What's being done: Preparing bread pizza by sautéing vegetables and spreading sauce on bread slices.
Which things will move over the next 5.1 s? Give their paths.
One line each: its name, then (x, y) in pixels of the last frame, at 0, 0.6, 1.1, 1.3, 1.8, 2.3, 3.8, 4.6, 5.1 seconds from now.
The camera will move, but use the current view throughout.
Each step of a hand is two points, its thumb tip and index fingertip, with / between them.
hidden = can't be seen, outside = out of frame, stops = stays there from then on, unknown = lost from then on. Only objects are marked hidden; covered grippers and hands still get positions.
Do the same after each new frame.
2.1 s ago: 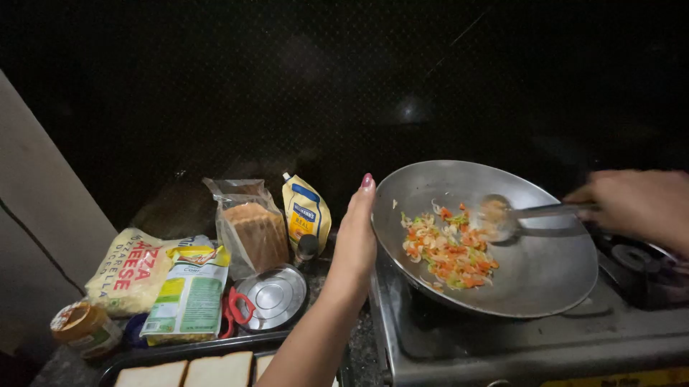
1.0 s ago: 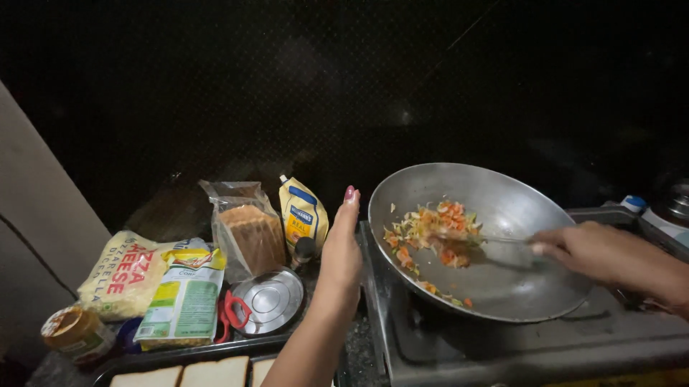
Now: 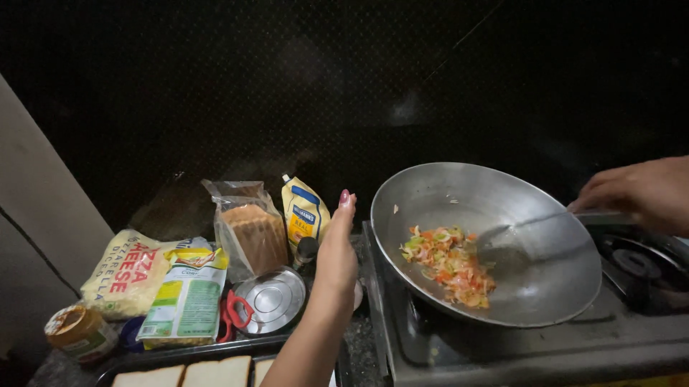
steel slotted spoon: (544, 218) (495, 250) (524, 245) (557, 213) (517, 227) (516, 279) (516, 213) (468, 252) (504, 249)
left hand: (340, 204)/(350, 197) (337, 204)/(350, 199) (334, 203)/(345, 199) (337, 203)/(346, 201) (336, 211)/(344, 202) (341, 207)/(348, 206) (329, 208)/(339, 205) stops
right hand: (614, 216)/(574, 211) (537, 256)/(537, 258) (580, 247)/(572, 241) (589, 222)/(592, 210) (584, 214)/(543, 208) (584, 279)/(572, 280) (585, 203)/(563, 197) (521, 261)/(520, 268) (547, 242)/(554, 242)

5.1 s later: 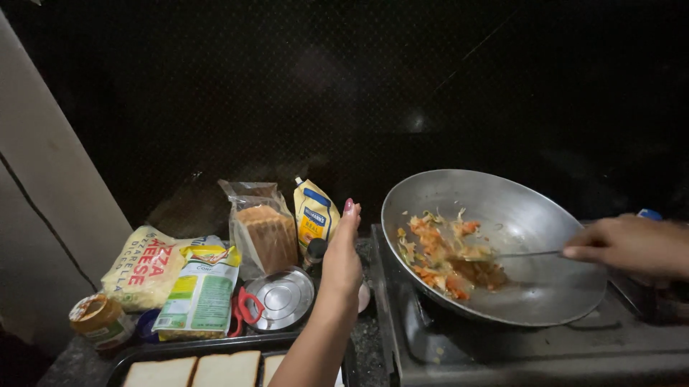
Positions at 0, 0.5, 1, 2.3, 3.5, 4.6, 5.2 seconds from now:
steel slotted spoon: (517, 255) (494, 200) (539, 218) (526, 204) (521, 224) (520, 243) (541, 246)
right hand: (561, 249)/(568, 249) (544, 209)/(528, 199) (611, 216)/(573, 203) (612, 216)/(566, 209) (561, 235)/(568, 252) (580, 225)/(552, 226) (599, 246)/(588, 246)

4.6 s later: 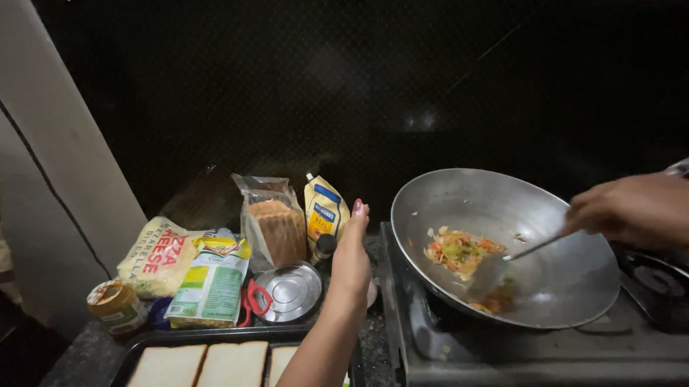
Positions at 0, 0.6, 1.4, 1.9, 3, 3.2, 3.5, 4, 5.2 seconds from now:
steel slotted spoon: (536, 247) (558, 251) (537, 231) (524, 252) (533, 234) (556, 216) hidden hidden hidden
left hand: (355, 209)/(365, 207) (360, 208)/(366, 207) (362, 208)/(368, 209) (367, 208)/(379, 208) (367, 204)/(378, 204) (364, 206)/(375, 202) (363, 204)/(370, 205) (362, 203)/(373, 204) (286, 258)/(297, 250)
right hand: (600, 231)/(571, 232) (620, 254)/(607, 253) (590, 240)/(581, 232) (595, 261)/(564, 248) (603, 251)/(571, 232) (625, 242)/(590, 219) unknown

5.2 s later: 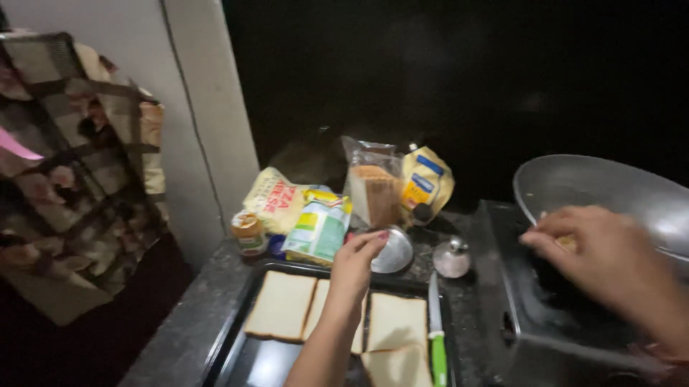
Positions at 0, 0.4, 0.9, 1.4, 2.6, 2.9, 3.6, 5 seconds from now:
jar of red sauce: (249, 234) (249, 234) (235, 266) (234, 278) (298, 325) (329, 329) (253, 299) (232, 300)
left hand: (380, 240)/(386, 235) (311, 267)/(310, 252) (267, 276)/(246, 255) (264, 292)/(240, 264) (328, 349)/(334, 309) (321, 354)/(316, 298) (269, 333)/(270, 304) (293, 351)/(273, 298)
right hand: (526, 246)/(538, 239) (413, 308)/(405, 287) (385, 375)/(405, 343) (385, 375)/(400, 346) (370, 339)/(339, 343) (388, 334)/(365, 329) (310, 315)/(323, 280) (273, 319)/(284, 275)

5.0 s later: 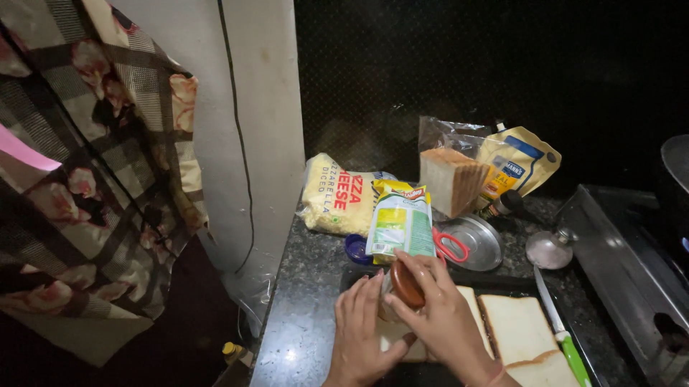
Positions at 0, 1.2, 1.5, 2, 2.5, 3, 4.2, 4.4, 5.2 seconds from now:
jar of red sauce: (402, 290) (406, 293) (407, 294) (408, 293) (390, 281) (384, 277) (367, 268) (372, 267) (405, 271)
green-handled knife: (560, 331) (560, 331) (560, 331) (560, 331) (560, 331) (565, 335) (509, 307) (502, 305) (446, 314)
left hand: (403, 333)/(376, 275) (424, 301)/(399, 263) (429, 304)/(402, 264) (430, 304)/(401, 262) (419, 298)/(390, 267) (396, 282)/(387, 265) (360, 246)/(371, 256) (371, 246)/(380, 253) (409, 264)/(407, 248)
right hand: (389, 301)/(398, 251) (396, 341)/(414, 268) (395, 344)/(416, 270) (397, 349)/(418, 273) (466, 298)/(476, 263) (574, 349)/(578, 341) (532, 331)/(529, 313) (522, 328)/(521, 309) (465, 321)/(452, 320)

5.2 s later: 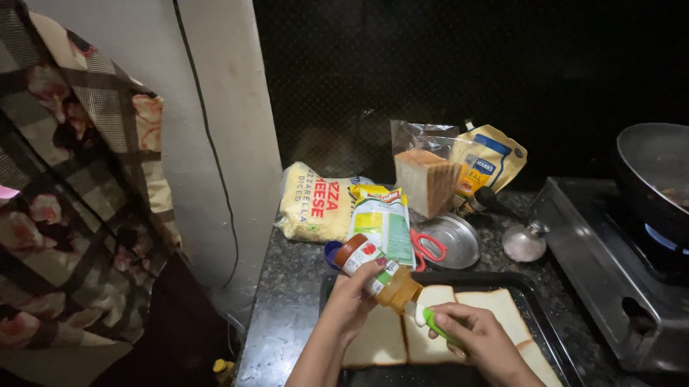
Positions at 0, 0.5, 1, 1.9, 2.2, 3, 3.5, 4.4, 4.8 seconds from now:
jar of red sauce: (377, 273) (350, 270) (318, 265) (313, 278) (312, 281) (312, 279) (319, 276) (324, 282) (323, 293)
green-handled knife: (418, 312) (422, 312) (440, 326) (418, 309) (409, 299) (423, 340) (430, 305) (439, 341) (431, 323)
left hand: (380, 265)/(379, 250) (350, 258)/(353, 255) (316, 254)/(320, 251) (306, 269)/(309, 267) (305, 271)/(309, 269) (307, 270)/(312, 266) (314, 267)/(319, 262) (320, 273)/(322, 270) (320, 285)/(321, 280)
right hand: (438, 317)/(427, 317) (445, 320)/(436, 323) (464, 334)/(457, 336) (437, 319)/(430, 304) (429, 310)/(417, 294) (451, 350)/(431, 329) (454, 320)/(440, 300) (467, 357)/(449, 338) (450, 339)/(439, 336)

